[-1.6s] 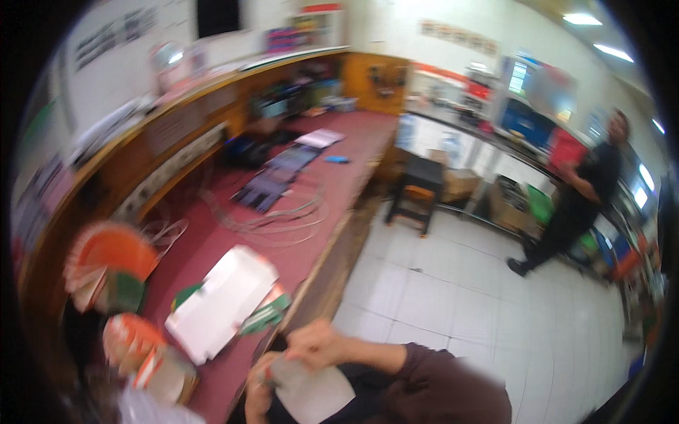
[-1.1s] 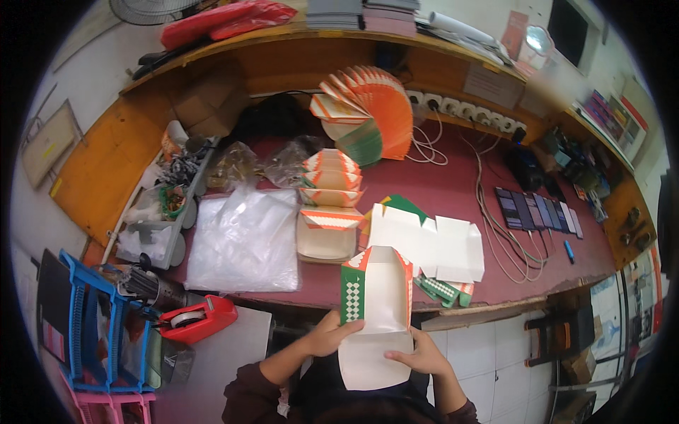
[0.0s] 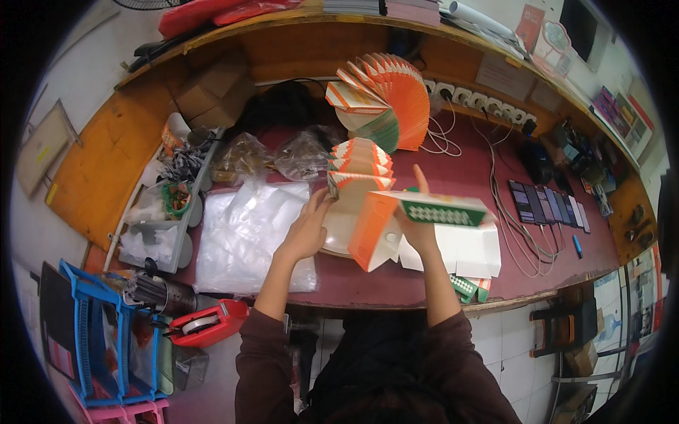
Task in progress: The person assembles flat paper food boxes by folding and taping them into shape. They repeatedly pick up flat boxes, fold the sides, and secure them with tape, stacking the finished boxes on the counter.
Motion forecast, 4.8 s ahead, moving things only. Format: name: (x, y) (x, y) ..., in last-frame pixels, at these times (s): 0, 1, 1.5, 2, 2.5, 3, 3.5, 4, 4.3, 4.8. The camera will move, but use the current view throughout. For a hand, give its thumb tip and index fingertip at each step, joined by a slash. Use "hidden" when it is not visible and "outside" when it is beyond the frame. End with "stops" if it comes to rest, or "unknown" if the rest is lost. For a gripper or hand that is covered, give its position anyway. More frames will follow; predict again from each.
orange, green and yellow paper food box: (398, 220) (356, 226) stops
orange, green and yellow paper food box: (456, 248) (441, 238) (446, 238) (476, 262) (480, 261) (485, 269) (506, 257) (492, 266) (514, 284) (494, 286)
left hand: (319, 230)/(332, 196) (309, 228)/(285, 211) (467, 278)/(469, 256) (487, 277)/(489, 273) (496, 305)/(498, 292) (500, 309)/(503, 298) (483, 261)/(480, 252) (491, 302)/(496, 297) (485, 282)/(490, 269) (470, 283)/(471, 261)
right hand: (387, 206)/(413, 172) (459, 237)/(482, 224) (482, 253)/(488, 246) (507, 280)/(513, 279) (503, 304)/(513, 297) (505, 307)/(515, 301) (483, 301)/(507, 275) (518, 289)/(517, 287) (513, 301)/(523, 298) (473, 325)/(500, 297)

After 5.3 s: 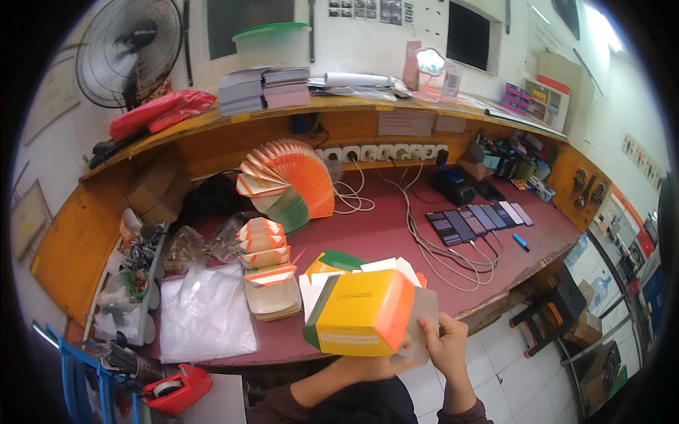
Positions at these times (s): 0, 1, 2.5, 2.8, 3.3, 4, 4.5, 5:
orange, green and yellow paper food box: (369, 316) (329, 346) (393, 331) (389, 334) (377, 342) (351, 345) (331, 359) (303, 341)
left hand: (406, 342)/(401, 335) (394, 334)/(395, 325) (430, 329)/(420, 300) (396, 303)/(393, 293) (393, 320)/(393, 325) (358, 333)/(357, 332) (347, 348)/(343, 343) (324, 344)/(316, 332)
right hand: (418, 324)/(422, 329) (405, 318)/(407, 316) (424, 315)/(428, 296) (417, 317)/(419, 306) (412, 311)/(412, 310) (375, 321)/(377, 320) (352, 341)/(352, 338) (331, 352)/(329, 339)

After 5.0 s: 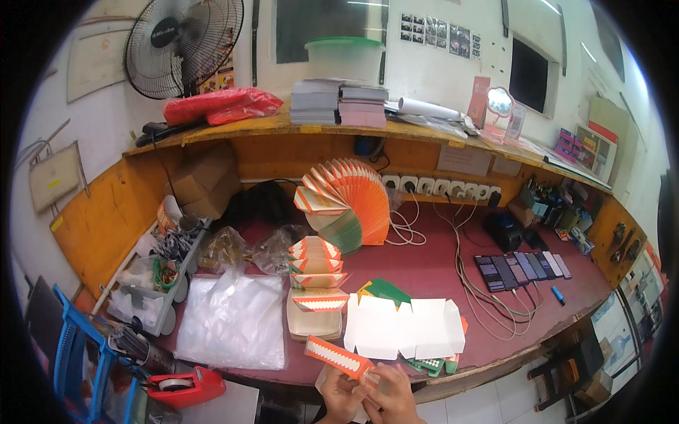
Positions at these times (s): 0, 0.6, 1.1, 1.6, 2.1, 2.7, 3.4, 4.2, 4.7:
orange, green and yellow paper food box: (342, 371) (343, 366) (440, 375) (480, 405) outside outside outside outside outside
left hand: (362, 378)/(357, 364) (386, 390)/(379, 369) (393, 370)/(390, 362) (415, 390)/(414, 382) (400, 407)/(400, 401) outside/(387, 421) (389, 421)/(388, 418) outside outside
right hand: (368, 387)/(370, 373) (401, 393)/(401, 385) (401, 396)/(405, 389) (400, 420)/(408, 408) (406, 411)/(414, 399) outside outside outside outside

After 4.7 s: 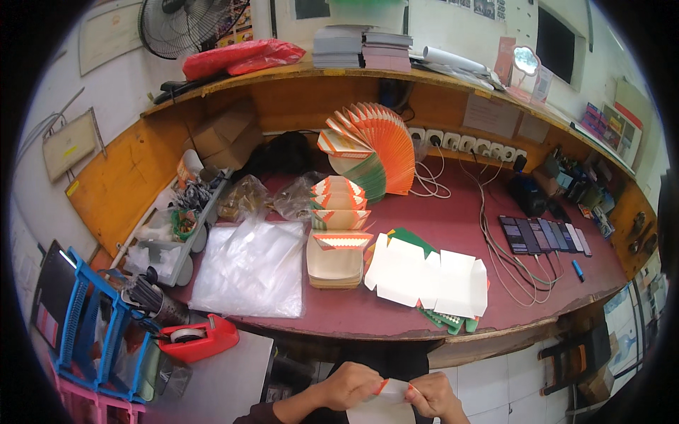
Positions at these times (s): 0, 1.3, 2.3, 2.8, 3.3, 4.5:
orange, green and yellow paper food box: (382, 403) (343, 236) (339, 251) stops
orange, green and yellow paper food box: (426, 278) (426, 278) (431, 274) (434, 308) (420, 304) (418, 314)
left hand: (377, 387)/(369, 386) (315, 247)/(313, 220) (465, 303)/(464, 290) (462, 323)/(462, 318) (458, 333)/(462, 316) (442, 343)/(440, 336)
right hand: (402, 393)/(409, 399) (359, 238)/(368, 241) (453, 300)/(463, 282) (472, 321)/(480, 323) (462, 333)/(471, 323) (458, 335)/(462, 333)

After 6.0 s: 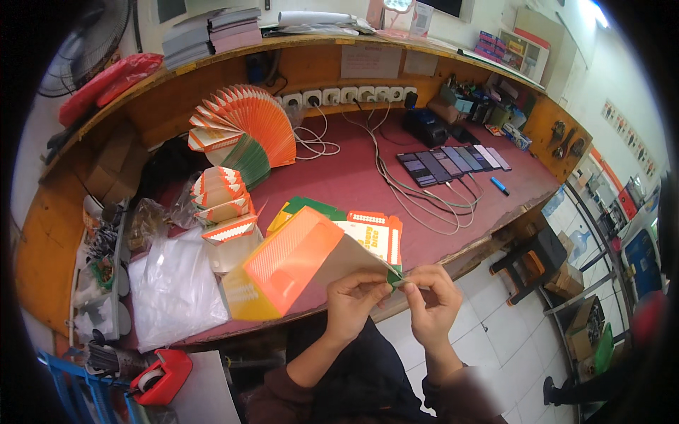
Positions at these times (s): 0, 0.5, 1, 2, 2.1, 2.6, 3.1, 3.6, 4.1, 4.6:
orange, green and yellow paper food box: (308, 265) (368, 267) (361, 310) (288, 277) (279, 257) (287, 290) (304, 333) (290, 308) (319, 314) (305, 281)
left hand: (383, 284)/(385, 279) (315, 259)/(352, 246) (357, 275)/(351, 268) (313, 300)/(292, 267) (292, 290)/(280, 266) (329, 302)/(319, 279) (330, 323)/(324, 307) (329, 313)/(318, 299) (357, 316)/(346, 296) (349, 298)/(346, 290)
right hand: (405, 286)/(406, 280) (386, 298)/(400, 280) (387, 279)/(390, 271) (327, 307)/(311, 288) (330, 305)/(313, 279) (352, 301)/(355, 296) (348, 298)/(353, 296) (331, 319)/(326, 288) (359, 290)/(359, 286) (365, 286)/(369, 289)

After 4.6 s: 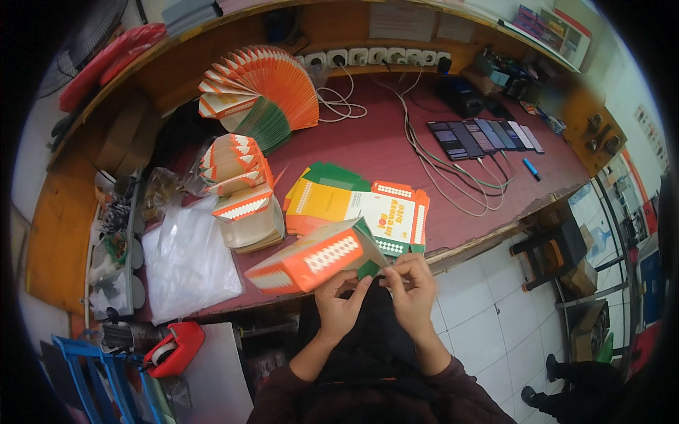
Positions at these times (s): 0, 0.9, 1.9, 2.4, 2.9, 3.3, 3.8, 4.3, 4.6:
orange, green and yellow paper food box: (321, 260) (370, 260) (381, 347) (370, 319) (361, 284) (292, 193) (261, 163) (252, 206) (258, 221)
left hand: (367, 280)/(365, 271) (375, 321)/(377, 313) (339, 282)/(339, 270) (320, 265)/(315, 253) (249, 231)/(241, 223) (223, 215)/(209, 197) (233, 211)/(216, 192) (229, 222)/(211, 205) (223, 229)/(187, 222)
right hand: (385, 270)/(389, 273) (374, 300)/(393, 263) (371, 337)/(389, 337) (379, 287)/(365, 308) (362, 284)/(362, 272) (297, 233)/(302, 211) (268, 186)/(274, 178) (267, 196)/(272, 186) (301, 215)/(306, 199)

